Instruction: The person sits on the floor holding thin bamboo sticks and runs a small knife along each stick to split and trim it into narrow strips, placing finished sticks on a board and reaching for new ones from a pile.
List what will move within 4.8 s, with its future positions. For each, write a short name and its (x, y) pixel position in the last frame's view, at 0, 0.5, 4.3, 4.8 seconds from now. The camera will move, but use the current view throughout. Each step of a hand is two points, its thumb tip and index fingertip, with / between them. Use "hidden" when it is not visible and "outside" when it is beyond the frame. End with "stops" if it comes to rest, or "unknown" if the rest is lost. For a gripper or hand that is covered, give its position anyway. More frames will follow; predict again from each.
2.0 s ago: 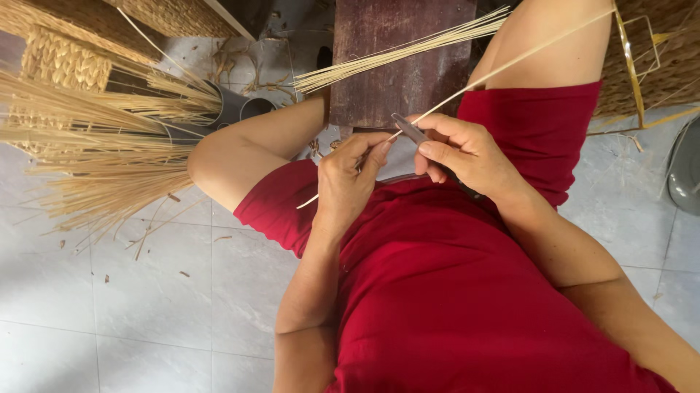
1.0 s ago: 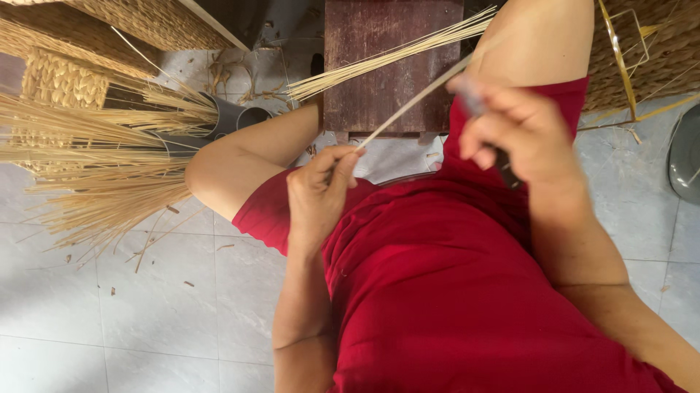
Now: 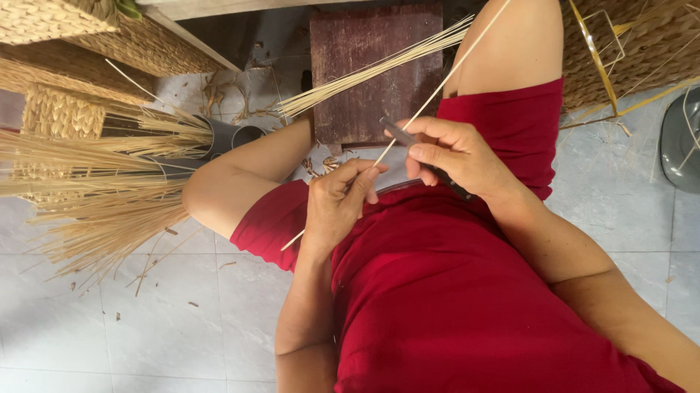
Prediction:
small black-handled knife: (424, 158) (528, 100) outside outside
thin bamboo strip: (402, 131) (360, 166) hidden hidden
left hand: (373, 170)/(383, 169) (339, 186)/(348, 186) unknown
right hand: (416, 149)/(396, 129) (527, 77)/(518, 48) outside outside

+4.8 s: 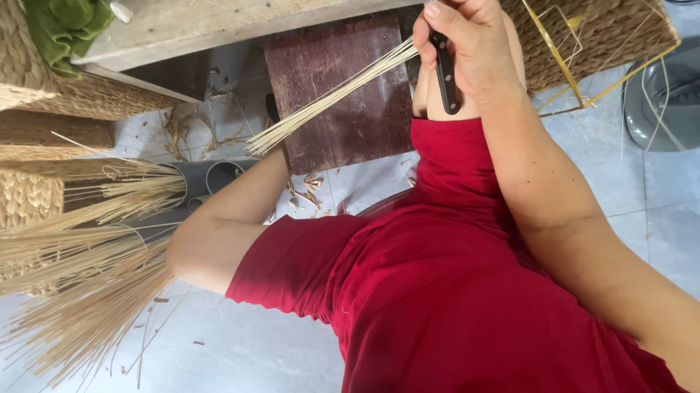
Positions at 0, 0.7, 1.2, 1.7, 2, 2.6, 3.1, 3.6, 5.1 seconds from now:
small black-handled knife: (440, 46) (450, 62) (462, 76) (455, 74) (448, 69) (387, 120) (397, 87) (443, 77) (389, 166)
thin bamboo strip: hidden hidden hidden hidden (328, 90) (333, 105) (335, 118) (310, 135) (351, 149)
right hand: (431, 7)/(430, 17) (443, 16)/(438, 42) (459, 41)/(452, 55) (449, 39)/(444, 57) (443, 32)/(437, 53) (371, 112)/(344, 89) (386, 78)/(366, 59) (432, 62)/(419, 40) (382, 159)/(355, 135)

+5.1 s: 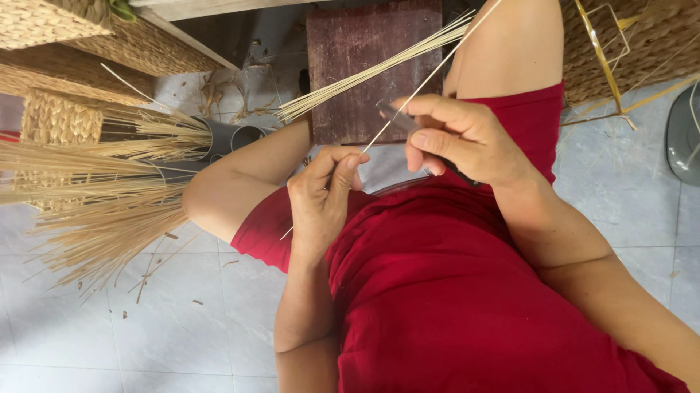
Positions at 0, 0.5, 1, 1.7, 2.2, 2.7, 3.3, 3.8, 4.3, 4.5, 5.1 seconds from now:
small black-handled knife: (428, 143) (454, 124) (473, 106) (498, 90) (582, 70) (443, 154) (515, 92) (420, 163) (578, 95) (554, 106) (505, 63)
thin bamboo strip: (392, 119) (391, 123) (391, 121) (385, 128) (341, 139) (391, 123) (386, 133) (391, 131) (393, 113) (382, 117) (399, 103)
left hand: (356, 156)/(361, 157) (348, 165)/(351, 166) (340, 168)/(343, 168) (338, 168)/(341, 168) (315, 166)/(320, 167) (357, 158)/(359, 157) (341, 167)/(344, 167) (363, 159)/(365, 158) (356, 151)/(357, 148) (373, 130)/(374, 125) (375, 123)/(377, 119)
right hand: (421, 134)/(398, 105) (446, 113)/(426, 82) (467, 94)/(445, 65) (496, 77)/(488, 43) (608, 29)/(601, 28) (427, 146)/(406, 111) (515, 71)/(500, 48) (408, 155)/(385, 125) (554, 49)/(545, 25) (524, 72)/(513, 46) (501, 45)/(493, 24)

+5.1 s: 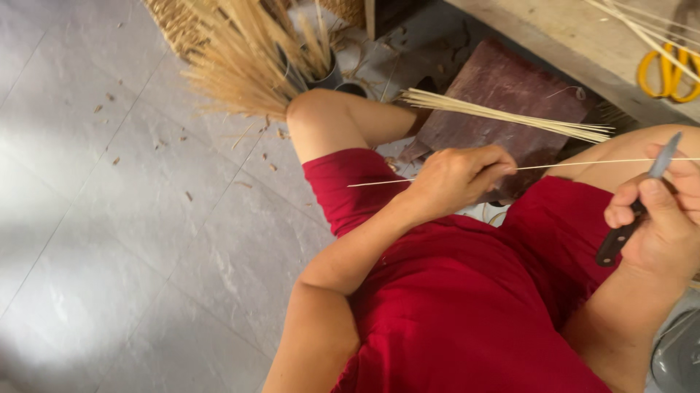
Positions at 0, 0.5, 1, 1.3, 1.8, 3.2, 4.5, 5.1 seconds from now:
small black-handled knife: (641, 200) (551, 214) (568, 201) (643, 206) (513, 204) (505, 205) (565, 207) (681, 227)
thin bamboo strip: (530, 168) (525, 152) (501, 167) (465, 158) (489, 168) (501, 162) (537, 169) (507, 145)
left hand: (508, 168)/(509, 167) (487, 162)/(488, 158) (469, 169)/(472, 165) (447, 160)/(448, 157) (460, 174)/(466, 170) (455, 154)/(460, 150) (463, 177)/(467, 173) (434, 153)/(437, 152)
right hand: (650, 184)/(654, 163) (551, 191)/(550, 159) (573, 180)/(566, 155) (659, 185)/(660, 160) (509, 185)/(503, 157) (507, 187)/(505, 153) (566, 190)/(563, 160) outside

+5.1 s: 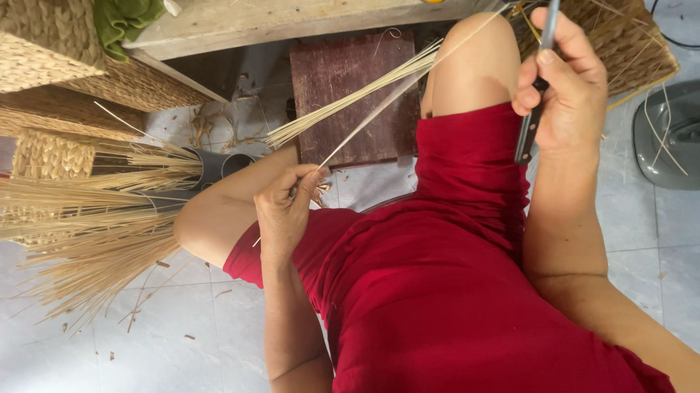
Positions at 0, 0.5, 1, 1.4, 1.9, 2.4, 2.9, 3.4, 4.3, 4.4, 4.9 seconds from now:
small black-handled knife: (540, 82) (418, 163) (495, 105) (481, 125) (431, 151) (510, 100) (427, 169) (469, 118) (419, 156) (434, 141) (504, 99)
thin bamboo strip: (367, 120) (421, 107) (394, 128) (372, 117) (399, 127) (397, 128) (379, 136) (393, 125) (402, 121) (404, 118) (352, 107)
left hand: (318, 171)/(321, 167) (365, 161)/(366, 156) (340, 171)/(340, 168) (341, 165)/(341, 161) (360, 168)/(361, 164) (338, 175)/(339, 173) (352, 169)/(353, 164) (339, 173)/(340, 169) (358, 168)/(358, 162) (352, 169)/(353, 164) (319, 171)/(321, 167)
right hand: (537, 53)/(532, 24) (403, 150)/(382, 127) (490, 86)/(477, 65) (472, 108)/(457, 80) (417, 139)/(397, 119) (508, 74)/(499, 59) (416, 155)/(394, 125) (461, 102)/(446, 77) (406, 145)/(386, 123) (423, 130)/(403, 109) (497, 79)/(488, 51)

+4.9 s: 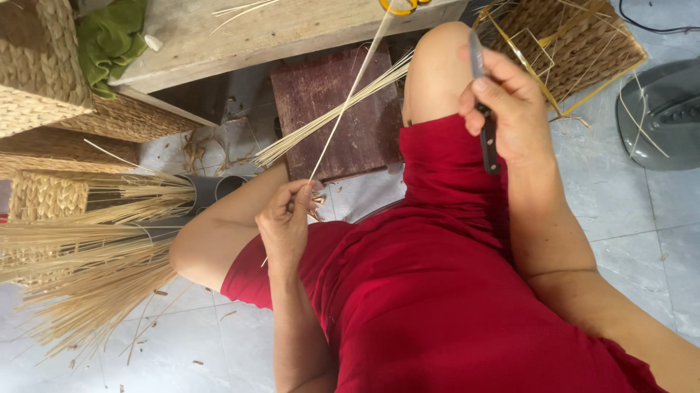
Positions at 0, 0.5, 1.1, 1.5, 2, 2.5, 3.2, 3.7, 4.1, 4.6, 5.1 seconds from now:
small black-handled knife: (482, 103) (404, 169) (482, 103) (414, 173) (441, 131) (418, 161) (460, 114) (419, 168) (425, 146) (500, 93) (416, 157)
thin bamboo strip: (337, 122) (382, 138) (371, 139) (376, 133) (391, 125) (375, 129) (378, 133) (375, 136) (397, 120) (333, 132) (395, 127)
left hand: (311, 187)/(313, 182) (351, 181)/(353, 176) (320, 189)/(322, 185) (345, 179)/(348, 174) (344, 179)/(346, 175) (348, 174)/(350, 169) (332, 181)/(333, 178) (348, 176)/(350, 172) (353, 176)/(354, 173) (313, 180)/(314, 177) (355, 177)/(356, 174)
right hand: (473, 84)/(462, 58) (390, 158)/(368, 144) (475, 80)/(465, 59) (400, 158)/(377, 134) (431, 114)/(415, 98) (409, 147)/(389, 121) (454, 95)/(441, 76) (405, 151)/(384, 131) (413, 131)/(393, 118) (493, 71)/(482, 45) (401, 145)/(380, 134)

